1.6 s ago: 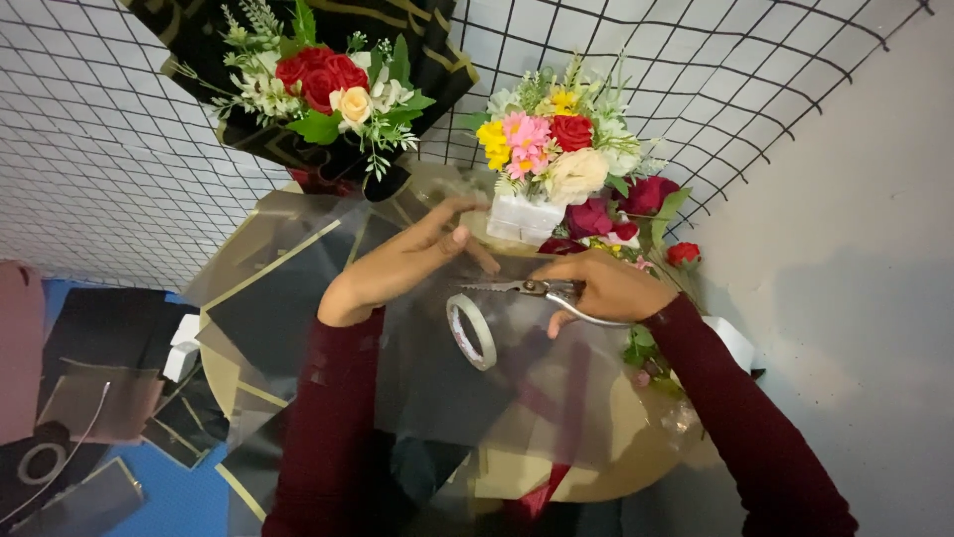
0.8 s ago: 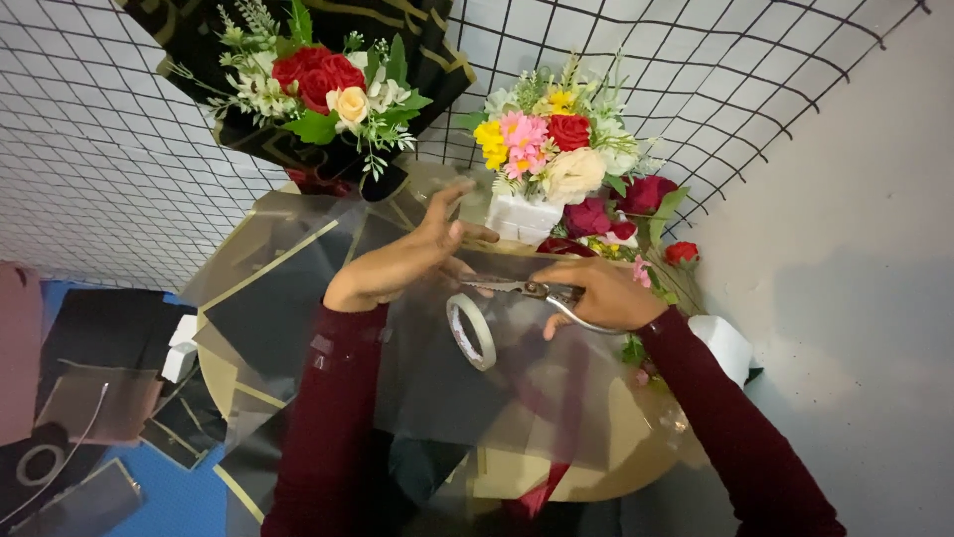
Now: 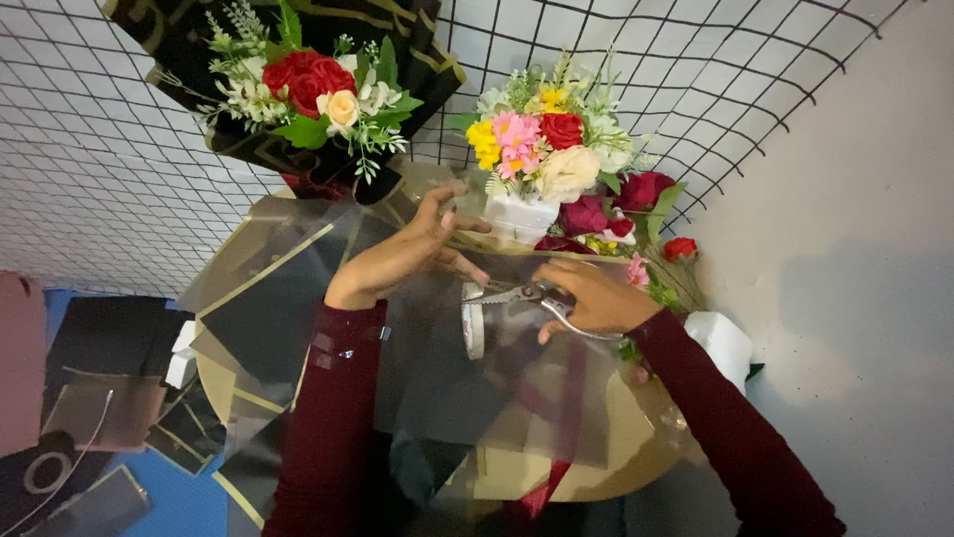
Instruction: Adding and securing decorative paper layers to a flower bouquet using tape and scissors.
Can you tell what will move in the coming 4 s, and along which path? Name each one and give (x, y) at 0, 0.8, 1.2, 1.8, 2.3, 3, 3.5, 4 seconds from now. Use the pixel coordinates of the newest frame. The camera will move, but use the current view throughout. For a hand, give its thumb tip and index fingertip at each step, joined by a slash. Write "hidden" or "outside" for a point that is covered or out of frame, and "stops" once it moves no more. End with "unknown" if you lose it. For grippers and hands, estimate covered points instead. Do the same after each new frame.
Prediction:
silver metal scissors: (537, 294) (529, 293) (529, 292) (533, 313) (505, 331) (531, 317) (519, 304) (516, 302)
roll of clear tape: (473, 321) (468, 326) (467, 324) (459, 326) (460, 331) (434, 320) (433, 325) (429, 334)
left hand: (452, 209)/(469, 190) (451, 195)/(472, 183) (449, 219)/(488, 178) (409, 232)/(487, 177) (408, 242)/(487, 177) (384, 254)/(480, 184) (373, 257)/(488, 192) (371, 254)/(486, 192)
right hand: (539, 349)/(534, 287) (536, 343)/(532, 301) (534, 340)/(532, 301) (514, 348)/(520, 299) (437, 364)/(487, 305) (516, 365)/(519, 296) (529, 359)/(515, 291) (530, 350)/(523, 296)

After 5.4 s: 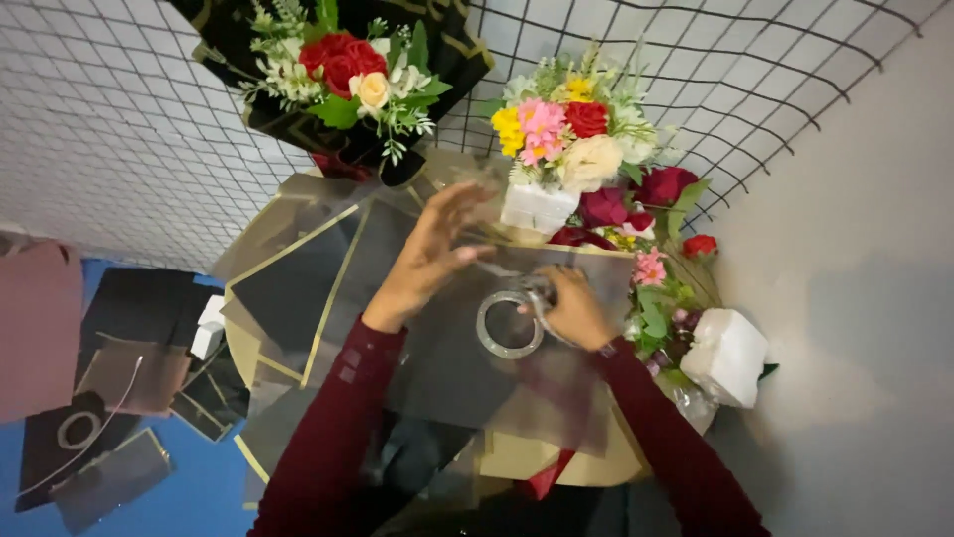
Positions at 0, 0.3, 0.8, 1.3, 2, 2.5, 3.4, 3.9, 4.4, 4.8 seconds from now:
silver metal scissors: (534, 288) (519, 290) (491, 277) stops
left hand: (477, 254)/(471, 177) (517, 308)/(509, 217) (587, 363)/(597, 280) (627, 357)/(684, 294) (620, 352)/(690, 312) (622, 360)/(693, 335) (593, 369)/(674, 365) (582, 360)/(651, 350) (566, 348)/(657, 360) (580, 354)/(630, 274)
right hand: (527, 306)/(532, 277) (496, 305)/(492, 273) (506, 254)/(511, 241) (499, 263)/(503, 250) (492, 266)/(496, 251) (492, 265)/(494, 252) (486, 274)/(486, 260) (483, 275)/(482, 263) (476, 285)/(476, 270) (485, 270)/(487, 257)

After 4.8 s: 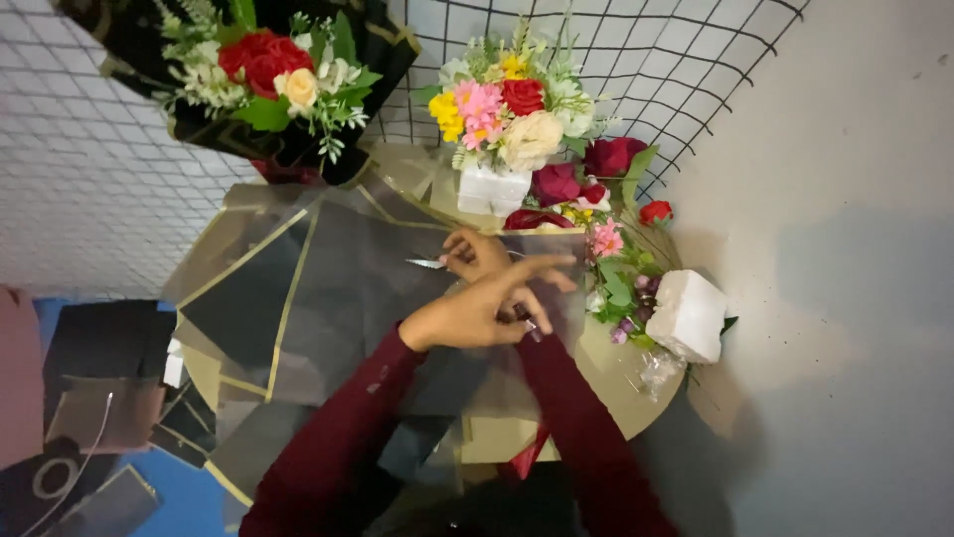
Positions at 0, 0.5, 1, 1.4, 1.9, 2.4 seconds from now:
left hand: (535, 329)/(574, 245) (526, 330)/(581, 280) (532, 332)/(584, 291) (528, 332)/(582, 308) (533, 334)/(590, 300) (539, 348)/(587, 320)

